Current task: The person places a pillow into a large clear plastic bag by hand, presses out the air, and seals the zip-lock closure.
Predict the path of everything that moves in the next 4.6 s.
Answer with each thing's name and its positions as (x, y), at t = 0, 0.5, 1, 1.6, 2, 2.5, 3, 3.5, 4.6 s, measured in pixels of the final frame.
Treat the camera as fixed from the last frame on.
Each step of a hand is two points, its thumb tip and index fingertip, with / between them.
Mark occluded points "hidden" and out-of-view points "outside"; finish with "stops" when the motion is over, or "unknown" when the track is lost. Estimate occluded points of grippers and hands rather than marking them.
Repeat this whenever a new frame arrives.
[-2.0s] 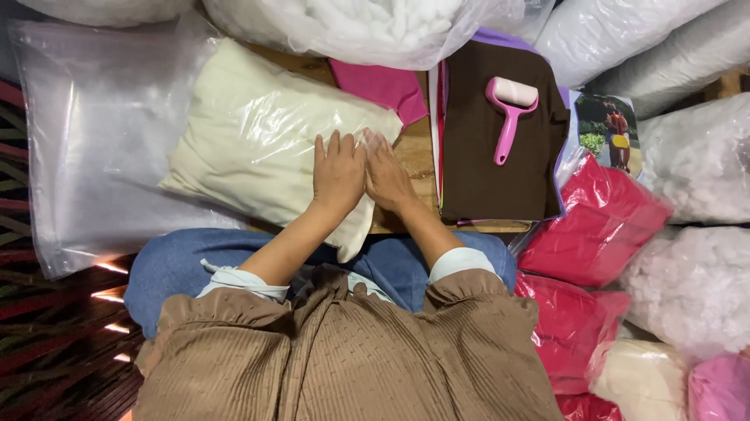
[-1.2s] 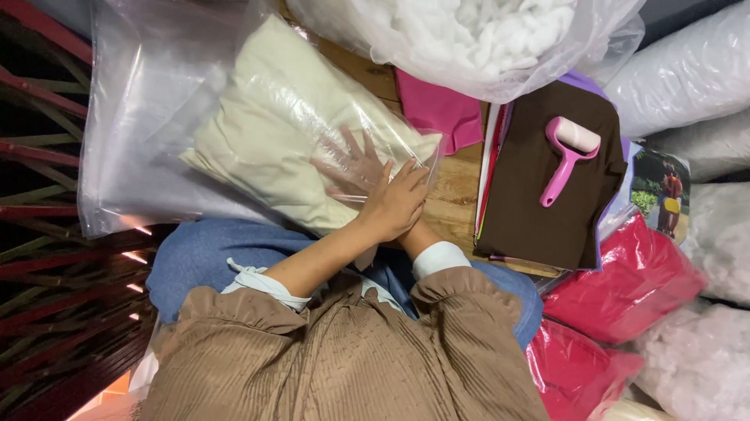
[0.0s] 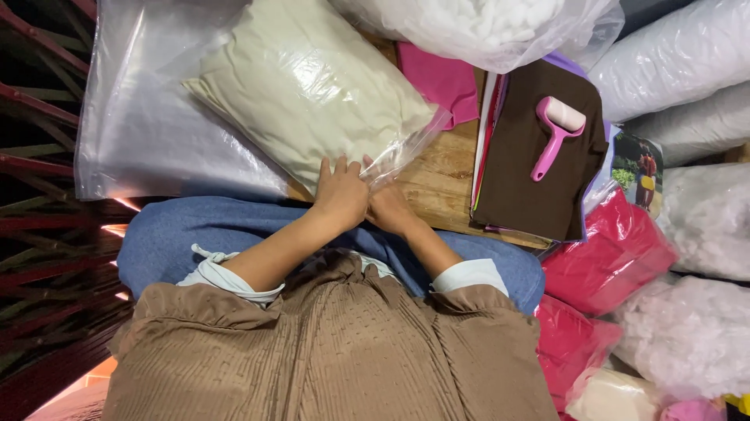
cream pillow: (307, 91) (308, 90) (307, 88) (302, 77) (291, 68) (288, 64) (289, 72) (287, 65) (302, 80)
clear zip-lock bag: (312, 94) (312, 93) (312, 90) (307, 80) (297, 70) (294, 66) (294, 74) (292, 67) (308, 82)
left hand: (362, 203)/(360, 192) (378, 194)/(375, 185) (390, 181)/(402, 134) (404, 159)/(406, 128) (406, 155)/(410, 126) (400, 146)/(401, 122) (399, 149)/(402, 128) (393, 145)/(395, 118) (396, 177)/(402, 145)
right hand: (342, 209)/(358, 204) (363, 179)/(362, 149) (328, 155)/(314, 122) (275, 122)/(257, 86) (254, 107)/(234, 69) (242, 124)/(217, 93) (250, 137)/(219, 102) (218, 106)/(208, 80) (372, 111)/(377, 74)

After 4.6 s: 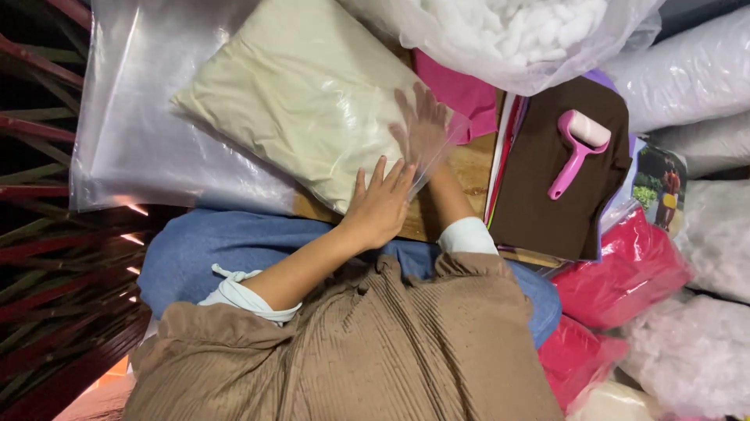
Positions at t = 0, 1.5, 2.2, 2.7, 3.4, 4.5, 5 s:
cream pillow: (311, 99) (325, 116) (334, 120) (342, 118) (347, 124) (352, 130) (352, 129)
clear zip-lock bag: (316, 102) (329, 119) (338, 123) (344, 119) (349, 126) stops
left hand: (408, 206)/(414, 171) (386, 168)/(369, 127) (385, 156)/(372, 120) (389, 169)/(381, 131) (407, 182)/(398, 137) stops
right hand: (383, 127)/(389, 89) (416, 129)/(418, 133) (421, 149)/(423, 158) (446, 148)/(447, 147) (450, 169)/(451, 166) (409, 178)/(424, 145) (451, 157)/(464, 140)

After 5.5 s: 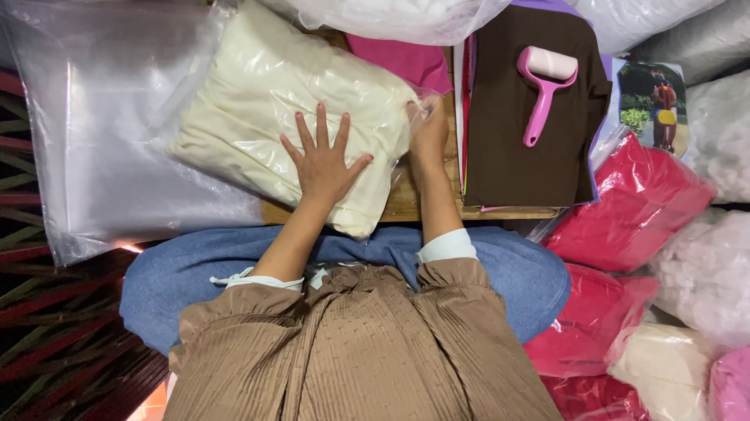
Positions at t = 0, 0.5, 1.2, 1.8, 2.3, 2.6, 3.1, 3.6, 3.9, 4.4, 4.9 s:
cream pillow: (293, 119) (300, 122) (300, 129) (318, 118) (354, 142) (373, 205) (461, 107) (328, 118) (313, 136) (311, 123) (304, 117)
clear zip-lock bag: (293, 119) (300, 122) (300, 129) (318, 118) (357, 136) (373, 200) (469, 107) (333, 119) (315, 136) (315, 123) (308, 119)
left hand: (371, 157)/(346, 117) (372, 155)/(356, 119) (340, 240)/(360, 195) (288, 135)/(308, 101) (228, 78)/(229, 48) (314, 182)/(316, 169) (262, 159)/(194, 90) (240, 161)/(195, 125) (298, 165)/(269, 128) (305, 123)/(271, 91) (272, 80)/(266, 59)
right hand: (410, 106)/(420, 108) (407, 151)/(401, 137) (371, 194)/(364, 183) (424, 141)/(463, 52) (499, 110)/(524, 92) (405, 235)/(484, 136) (596, 164)/(610, 132) (462, 132)/(494, 116) (359, 165)/(373, 129) (332, 136)/(344, 104) (383, 113)/(376, 84)

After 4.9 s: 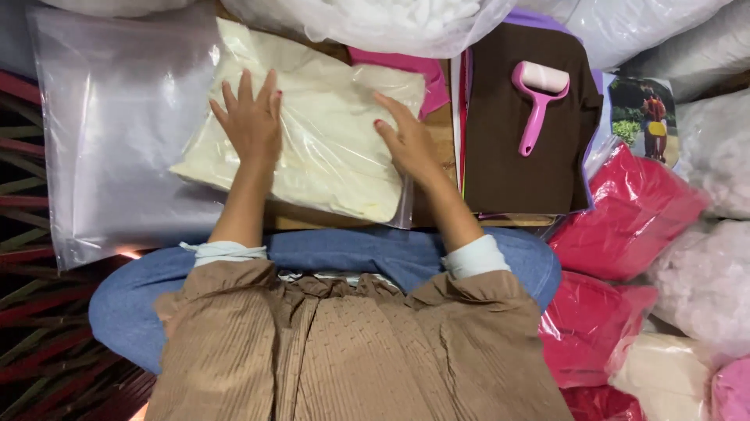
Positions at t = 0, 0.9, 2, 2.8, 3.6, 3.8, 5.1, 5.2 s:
cream pillow: (305, 126) (267, 103) (268, 121) (257, 116) (264, 113) (261, 111) (276, 127) (277, 123)
clear zip-lock bag: (308, 127) (271, 105) (272, 123) (261, 118) (268, 114) (266, 112) (281, 129) (282, 125)
left hand: (274, 91)/(269, 71) (356, 170)/(349, 160) (372, 173)/(364, 164) (373, 179)/(370, 169) (390, 185)/(386, 180) (388, 184)/(382, 182) (308, 135)/(290, 107) (309, 135)/(291, 107)
right hand: (381, 122)/(374, 94) (378, 166)/(362, 153) (362, 180)/(355, 158) (349, 171)/(336, 145) (286, 162)/(268, 127) (277, 161)/(261, 126) (328, 235)/(320, 220) (323, 237)/(311, 220)

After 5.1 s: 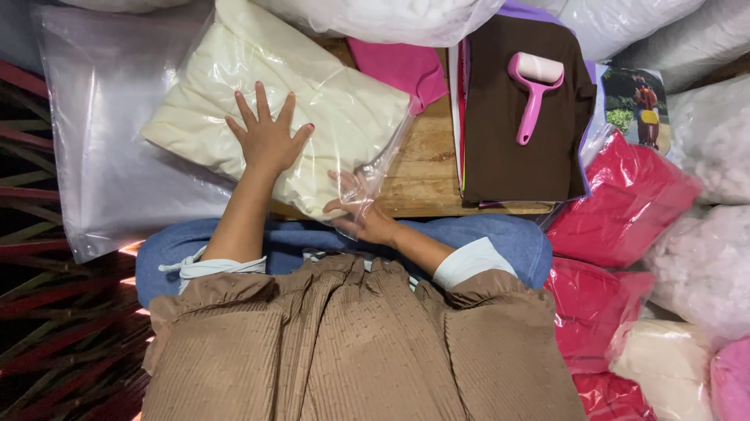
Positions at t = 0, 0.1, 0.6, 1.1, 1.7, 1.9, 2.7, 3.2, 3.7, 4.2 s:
clear zip-lock bag: (284, 117) (284, 113) (288, 117) (290, 117) (287, 113) (289, 111) (286, 110) (288, 110) (281, 102) (283, 108)
left hand: (311, 122)/(291, 96) (311, 123)/(292, 96) (311, 121)/(291, 94) (325, 131)/(304, 99) (324, 138)/(299, 100) (326, 143)/(302, 105) (349, 156)/(328, 115) (359, 164)/(341, 123) (327, 135)/(304, 101) (319, 139)/(297, 108)
right hand: (330, 222)/(323, 208) (326, 225)/(314, 208) (361, 232)/(346, 234) (353, 194)/(349, 177) (378, 135)/(384, 123) (386, 143)/(394, 137) (400, 97)/(400, 97) (385, 156)/(386, 152) (362, 137)/(373, 118) (390, 162)/(393, 149)

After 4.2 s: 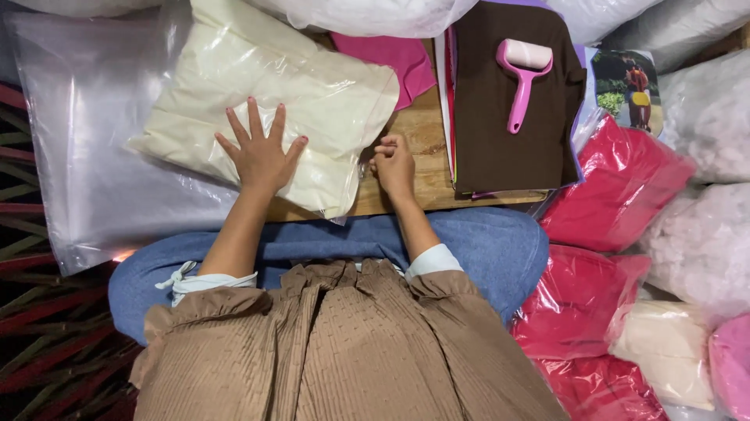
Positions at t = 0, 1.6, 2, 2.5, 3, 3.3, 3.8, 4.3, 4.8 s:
cream pillow: (267, 111) (243, 95) (254, 110) (249, 108) (293, 117) (345, 124) (391, 117) (367, 94) (363, 101)
clear zip-lock bag: (267, 111) (248, 98) (259, 112) (253, 111) (292, 112) (347, 113) (392, 101) (366, 83) (367, 89)
left hand: (305, 141)/(282, 110) (355, 175)/(351, 174) (341, 214)/(336, 180) (322, 191)/(329, 175) (113, 151)/(130, 88) (95, 54)/(126, 1) (326, 111)/(316, 87) (286, 92)/(262, 59) (251, 68)/(230, 39)
right hand: (380, 160)/(382, 146) (327, 124)/(317, 91) (350, 191)/(339, 168) (349, 207)/(327, 177) (412, 126)/(470, 40) (479, 81)/(488, 55) (530, 93)/(514, 41) (444, 110)/(469, 77) (480, 109)/(501, 68)

